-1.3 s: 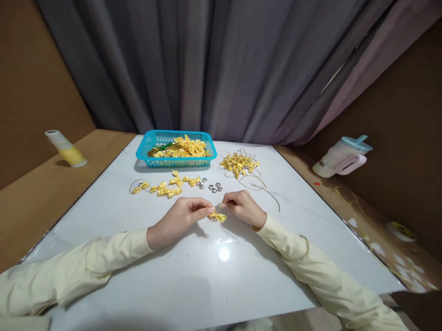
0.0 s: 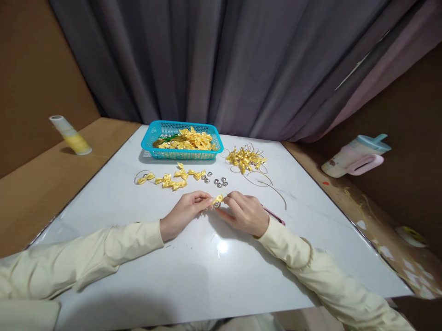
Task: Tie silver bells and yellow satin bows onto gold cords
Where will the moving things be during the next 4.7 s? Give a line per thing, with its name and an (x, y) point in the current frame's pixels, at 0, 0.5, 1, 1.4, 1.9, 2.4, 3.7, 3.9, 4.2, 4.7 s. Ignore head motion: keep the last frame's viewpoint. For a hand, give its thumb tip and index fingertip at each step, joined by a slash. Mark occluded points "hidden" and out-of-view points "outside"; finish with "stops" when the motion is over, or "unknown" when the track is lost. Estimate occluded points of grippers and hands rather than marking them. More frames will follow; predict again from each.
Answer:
right hand: (218, 209)/(225, 206) (216, 211)/(223, 210) (220, 199)/(224, 208) (219, 206)/(221, 203) (221, 208)/(221, 204) (217, 207)/(223, 206) (220, 207)/(223, 208) (221, 206)/(222, 208) (220, 208)/(221, 207) (216, 208)/(215, 207)

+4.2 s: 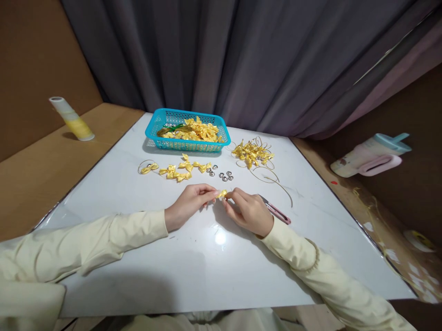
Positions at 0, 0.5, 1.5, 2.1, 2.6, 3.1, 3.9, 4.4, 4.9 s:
yellow satin bow with silver bell: (222, 195) (221, 194) (223, 197) (227, 198) (229, 206) (230, 207) (227, 195) (227, 197) (228, 201)
left hand: (224, 192)/(220, 199) (223, 192)/(221, 198) (222, 194)/(220, 199) (223, 196)/(222, 200) (225, 202)/(223, 207) (226, 205)/(224, 210) (222, 197)/(222, 201) stops
right hand: (226, 202)/(227, 201) (222, 202)/(220, 201) (227, 203)/(229, 206) (229, 212)/(221, 203) (232, 209)/(235, 216) (229, 203)/(232, 210) (223, 202)/(229, 214) (224, 204)/(229, 212) (231, 211)/(231, 212)

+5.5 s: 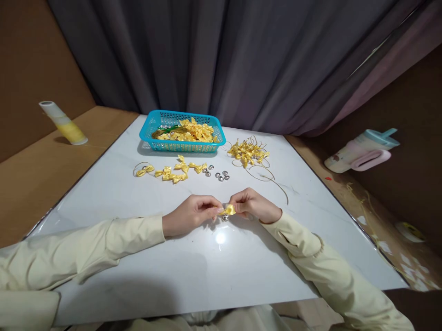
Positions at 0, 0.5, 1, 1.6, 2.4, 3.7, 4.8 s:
yellow satin bow with silver bell: (229, 211) (226, 199) (227, 208) (224, 210) (223, 213) (223, 201) (201, 223)
gold cord: (263, 177) (263, 177) (263, 177) (257, 174) (250, 169) (225, 193) (225, 202)
left hand: (223, 210)/(222, 216) (218, 195)/(218, 190) (226, 202)/(232, 212) (226, 205)/(221, 218) (223, 209)/(226, 210) (220, 196)/(222, 198) (221, 204)/(217, 209)
right hand: (228, 208)/(233, 214) (227, 194)/(236, 207) (226, 196)/(229, 207) (230, 173)/(229, 175) (259, 179)/(247, 168) (229, 196)/(228, 176) (233, 206)/(223, 198)

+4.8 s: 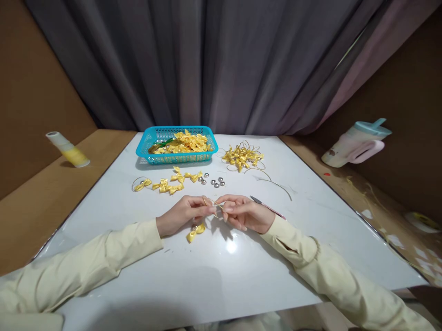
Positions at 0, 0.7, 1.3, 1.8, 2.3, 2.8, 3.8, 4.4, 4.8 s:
yellow satin bow with silver bell: (196, 232) (194, 242) (197, 252) (194, 252) (194, 248) stops
gold cord: (218, 208) (213, 212) (215, 235) (214, 236) (212, 231) (210, 210) stops
left hand: (215, 210)/(212, 216) (210, 217)/(209, 232) (215, 241)/(212, 256) (214, 245)/(206, 255) (215, 235)/(207, 245) (212, 211)/(210, 223) (210, 212)/(203, 221) stops
right hand: (226, 211)/(217, 205) (223, 217)/(215, 214) (223, 236)/(216, 227) (216, 227)/(214, 232) (213, 228)/(216, 236) (210, 210)/(214, 217) (210, 213)/(211, 218) stops

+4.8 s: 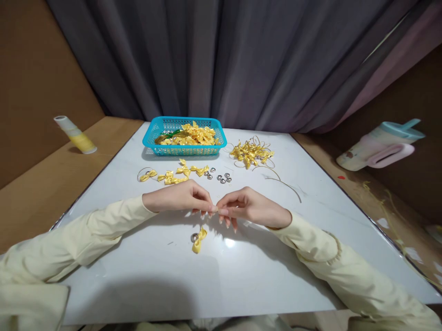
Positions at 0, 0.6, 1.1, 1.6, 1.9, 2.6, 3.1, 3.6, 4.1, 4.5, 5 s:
yellow satin bow with silver bell: (199, 241) (199, 241) (199, 241) (199, 241) (198, 241) (211, 226) (221, 211) (220, 217) (220, 213) (220, 216) (220, 219)
gold cord: (215, 209) (216, 209) (215, 210) (216, 206) (228, 206) (220, 239) (223, 228) (219, 234) (219, 231) (219, 234) (218, 236)
left hand: (217, 211)/(209, 218) (215, 210)/(211, 219) (217, 212)/(212, 222) (217, 204)/(216, 206) (199, 234)/(199, 221) (214, 214)/(210, 216) (216, 195)/(214, 212) (218, 212)/(211, 220) (217, 206)/(214, 209) (218, 212)/(215, 219) (219, 213)/(214, 221)
right hand: (217, 214)/(216, 218) (218, 212)/(217, 217) (218, 217)/(214, 219) (221, 208)/(220, 213) (233, 207)/(234, 214) (226, 237)/(226, 243) (228, 223)/(227, 226) (227, 227)/(225, 230) (226, 223)/(225, 226) (226, 225)/(226, 229) (227, 229)/(225, 230)

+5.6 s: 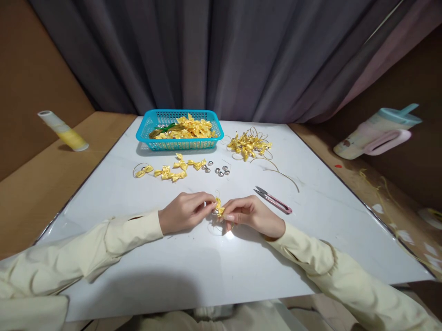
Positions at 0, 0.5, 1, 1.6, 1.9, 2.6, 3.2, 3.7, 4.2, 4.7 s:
yellow satin bow with silver bell: (218, 208) (219, 208) (224, 211) (224, 229) (223, 229) (223, 234) (226, 216) (228, 219) (228, 225) (227, 224)
gold cord: (218, 226) (218, 226) (236, 230) (239, 247) (239, 247) (229, 242) (244, 235) (236, 231) (235, 236) (232, 234)
left hand: (213, 206)/(214, 206) (213, 217)/(221, 211) (213, 206)/(223, 204) (219, 220)/(222, 226) (223, 221)/(222, 225) (226, 229)/(212, 240) (218, 223)/(221, 224) (218, 226)/(232, 220) (210, 234)/(219, 237) (214, 231)/(219, 234)
right hand: (226, 218)/(224, 220) (227, 218)/(225, 220) (237, 221)/(234, 225) (242, 233)/(238, 237) (241, 235)/(238, 239) (234, 239)/(234, 243) (253, 235)/(251, 240) (241, 229)/(241, 236) (243, 232)/(243, 242) (242, 232)/(241, 241)

